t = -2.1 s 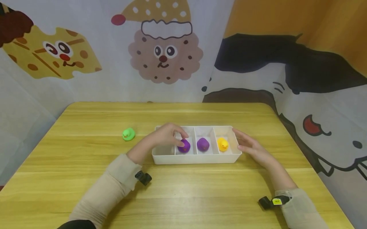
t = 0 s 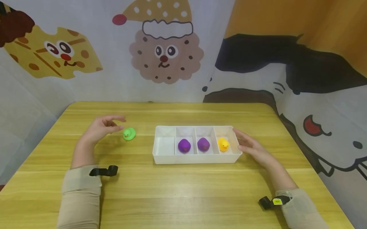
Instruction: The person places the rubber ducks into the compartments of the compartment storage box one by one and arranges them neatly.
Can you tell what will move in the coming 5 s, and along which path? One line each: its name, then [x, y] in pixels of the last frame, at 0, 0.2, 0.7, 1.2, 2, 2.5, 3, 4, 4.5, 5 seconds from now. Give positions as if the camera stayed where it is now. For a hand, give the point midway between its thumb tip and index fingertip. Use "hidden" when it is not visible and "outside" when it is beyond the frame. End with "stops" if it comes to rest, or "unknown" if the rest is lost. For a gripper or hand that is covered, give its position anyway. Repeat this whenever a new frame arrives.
green rubber duck: [129, 134] [129, 134] [129, 134] [129, 134] [131, 129] [136, 127] [145, 128] [162, 135] [164, 139] [165, 143]
left hand: [125, 123] [124, 126] [126, 132] [127, 132] [131, 127] [135, 125] [145, 126] [162, 134] [165, 140] [166, 142]

